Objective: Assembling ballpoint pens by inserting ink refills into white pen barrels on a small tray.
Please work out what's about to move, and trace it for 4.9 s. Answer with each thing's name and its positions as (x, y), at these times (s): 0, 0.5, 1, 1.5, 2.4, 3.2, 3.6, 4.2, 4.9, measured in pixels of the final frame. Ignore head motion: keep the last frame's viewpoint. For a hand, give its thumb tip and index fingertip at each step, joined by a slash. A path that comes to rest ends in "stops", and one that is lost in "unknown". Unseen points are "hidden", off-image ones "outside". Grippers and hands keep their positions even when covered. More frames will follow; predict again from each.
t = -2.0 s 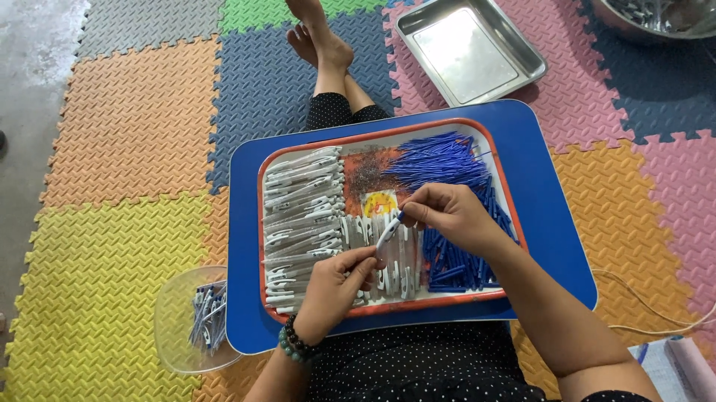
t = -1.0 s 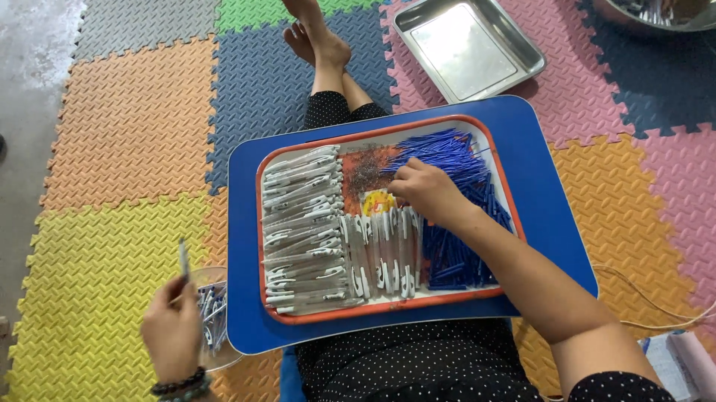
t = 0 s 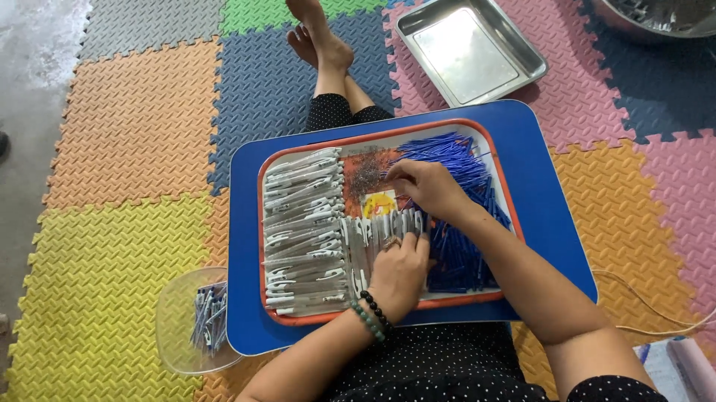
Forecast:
white pen barrel: hidden (420, 227) (393, 231) (375, 223) (386, 234) (359, 238) (363, 249) (372, 260) (374, 265)
thin blue ink refill: hidden hidden hidden hidden hidden (477, 160) (474, 167) (412, 221) (410, 232)
left hand: (430, 259)/(422, 238) (424, 237)/(410, 220) (396, 244)/(390, 221) (383, 225)/(378, 211) (389, 246)/(386, 222) (360, 252)/(359, 221) (365, 268)/(361, 231) (372, 277)/(374, 246) (374, 281)/(380, 252)
right hand: (394, 186)/(388, 180) (430, 177)/(426, 168) (406, 213)/(404, 202) (392, 222)/(388, 207) (395, 217)/(394, 208) (485, 171)/(480, 161) (477, 175)/(478, 168) (450, 208)/(443, 204) (445, 210)/(439, 209)

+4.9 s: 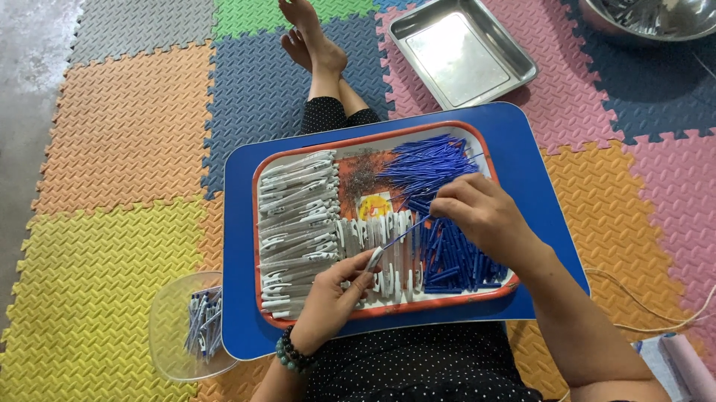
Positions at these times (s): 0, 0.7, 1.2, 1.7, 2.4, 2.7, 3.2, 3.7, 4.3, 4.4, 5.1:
white pen barrel: (370, 266) (367, 254) (365, 250) (379, 256) (382, 256) (383, 258) (378, 257) (376, 251) (373, 260) (372, 258) (367, 253)
blue pen plunger: hidden hidden (402, 201) (393, 210) (400, 224) (399, 230) (394, 234) hidden hidden hidden hidden
left hand: (370, 281)/(376, 252) (369, 271)/(369, 241) (367, 266)/(364, 235) (380, 273)/(379, 242) (378, 279)/(384, 247) (378, 280)/(384, 260) (372, 277)/(379, 258) (371, 270)/(375, 251) (368, 274)/(378, 259) (368, 274)/(377, 258) (362, 276)/(367, 255)
right hand: (441, 209)/(434, 209) (430, 202)/(434, 201) (412, 214)/(405, 200) (399, 222)/(393, 190) (401, 233)/(400, 210) (407, 224)/(404, 215) (400, 234)/(393, 231) (393, 232)/(390, 234) (392, 234)/(383, 232) stops

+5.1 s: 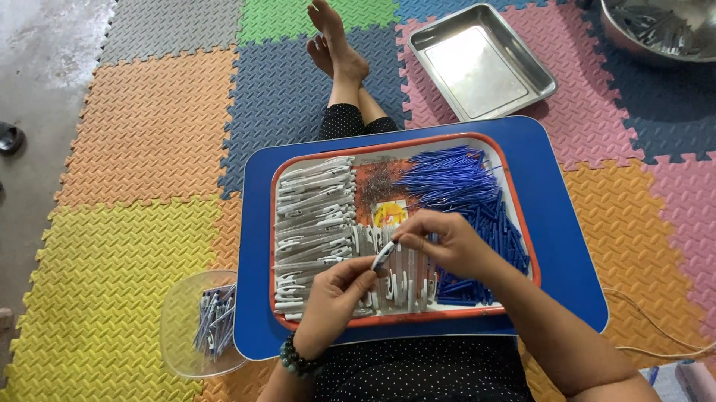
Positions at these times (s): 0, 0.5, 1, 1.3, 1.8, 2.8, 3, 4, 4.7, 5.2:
white pen barrel: (380, 259) (213, 268) hidden hidden hidden hidden hidden hidden hidden hidden
white pen barrel: hidden hidden hidden hidden (405, 248) (390, 262) (374, 266) (383, 276) (385, 283) (401, 281)
thin blue ink refill: hidden hidden hidden hidden hidden hidden hidden (416, 218) (419, 235) (423, 247)
left hand: (374, 281)/(380, 261) (213, 286)/(212, 274) (221, 270)/(210, 259) (385, 256)/(385, 242) (410, 265)/(405, 252) (387, 279)/(391, 259) (372, 276)/(380, 261) (383, 284)/(374, 232) (388, 292)/(391, 246) (398, 299)/(410, 262)
right hand: (403, 242)/(398, 242) (391, 219)/(384, 214) (415, 216)/(410, 208) (413, 225)/(410, 219) (411, 241)/(409, 239) (429, 236)/(416, 214) (470, 190)/(464, 184) (452, 213)/(446, 205) (455, 215)/(447, 210) (443, 228)/(434, 224)

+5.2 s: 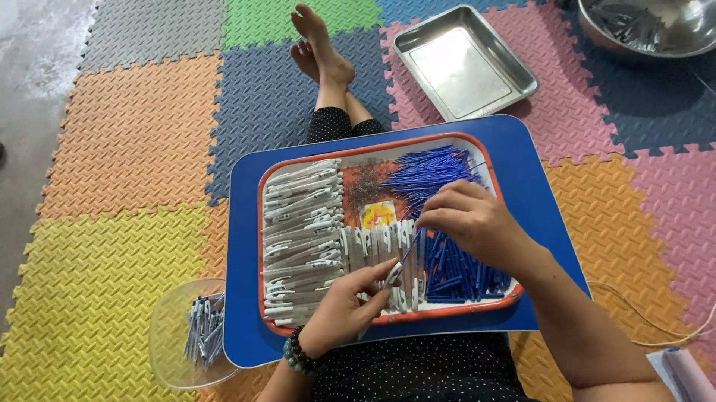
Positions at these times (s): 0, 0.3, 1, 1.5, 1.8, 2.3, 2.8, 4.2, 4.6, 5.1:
white pen barrel: (389, 280) (376, 280) (377, 277) (388, 273) (374, 267) (379, 269) (380, 268) (387, 263) (385, 261) (172, 302)
blue pen plunger: hidden hidden (422, 214) (403, 231) (395, 239) (395, 246) (398, 241) hidden hidden hidden
left hand: (387, 299)/(398, 261) (380, 293)/(378, 244) (380, 290)/(378, 247) (389, 291)/(393, 258) (376, 284)/(375, 250) (379, 288)/(383, 254) (376, 286)/(381, 255) (374, 290)/(382, 270) (372, 290)/(379, 270) (174, 317)/(169, 313)
right hand: (429, 227)/(420, 223) (428, 233)/(422, 225) (424, 229)/(419, 196) (408, 238)/(404, 212) (406, 251)/(396, 238) (408, 249)/(395, 246) (411, 246)/(410, 235) (406, 240)/(397, 237) (403, 239)/(395, 237) (395, 218)/(395, 214)

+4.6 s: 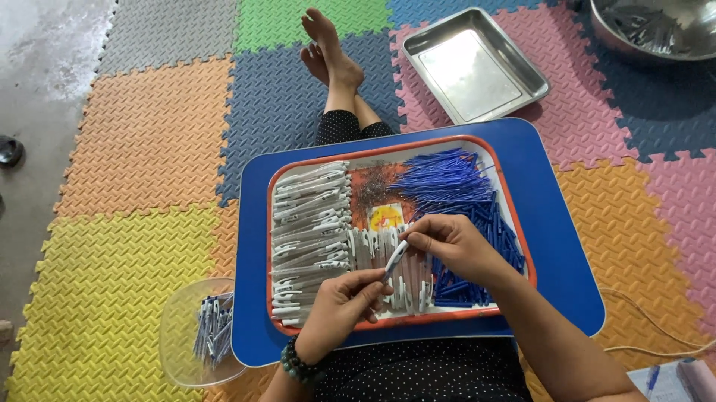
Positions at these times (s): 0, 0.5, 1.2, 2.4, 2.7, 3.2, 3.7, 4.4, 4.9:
white pen barrel: (393, 262) (182, 298) hidden hidden hidden hidden hidden hidden hidden
white pen barrel: hidden hidden hidden (397, 273) (404, 282) (411, 285) (411, 286) (402, 275) (402, 271)
left hand: (379, 290)/(386, 271) (184, 313)/(180, 309) (413, 302)/(427, 294) (406, 287)/(398, 260) (411, 290)/(406, 271) (414, 295)/(415, 281) (414, 294)/(414, 282) (409, 291)/(406, 269) (408, 287)/(403, 266)
right hand: (411, 241)/(403, 239) (403, 220)/(403, 216) (423, 236)/(417, 226) (409, 269)/(410, 259) (409, 276)/(407, 265) (419, 286)/(415, 277) (436, 264)/(435, 248) (474, 188)/(466, 173) (473, 198)/(468, 188)

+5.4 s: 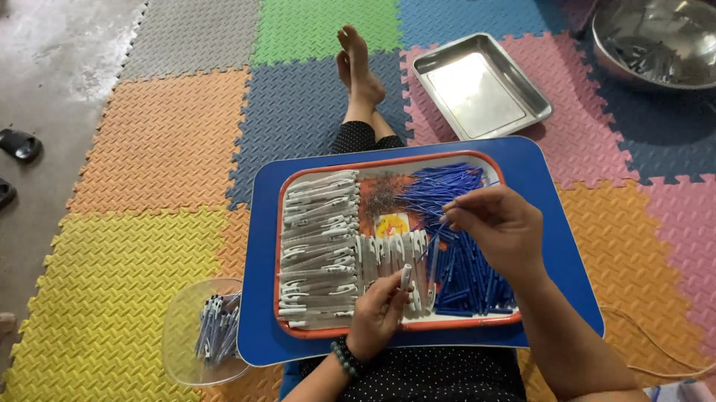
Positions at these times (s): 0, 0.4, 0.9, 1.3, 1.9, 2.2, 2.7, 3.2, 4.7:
white pen barrel: (405, 279) (407, 283) (402, 280) (402, 277) (403, 276) (402, 277) (407, 269) (405, 266) (400, 264)
thin blue ink refill: (433, 233) (421, 250) hidden hidden hidden hidden hidden hidden hidden
blue pen plunger: hidden hidden hidden hidden (432, 251) (425, 236) (424, 232) (422, 235) hidden
left hand: (407, 294)/(406, 271) (409, 296)/(410, 273) (405, 296)/(403, 271) (405, 293)/(403, 269) (406, 295)/(402, 267) (405, 295)/(402, 269) (406, 290)/(408, 260) (403, 285)/(407, 263) (390, 281)/(393, 272)
right hand: (454, 219)/(462, 203) (438, 226)/(443, 212) (460, 240)/(455, 236) (459, 263)/(462, 257) (442, 261)/(427, 236) (429, 251)/(420, 227) (428, 234)/(428, 211) (423, 247)/(423, 218) (418, 255)/(415, 254)

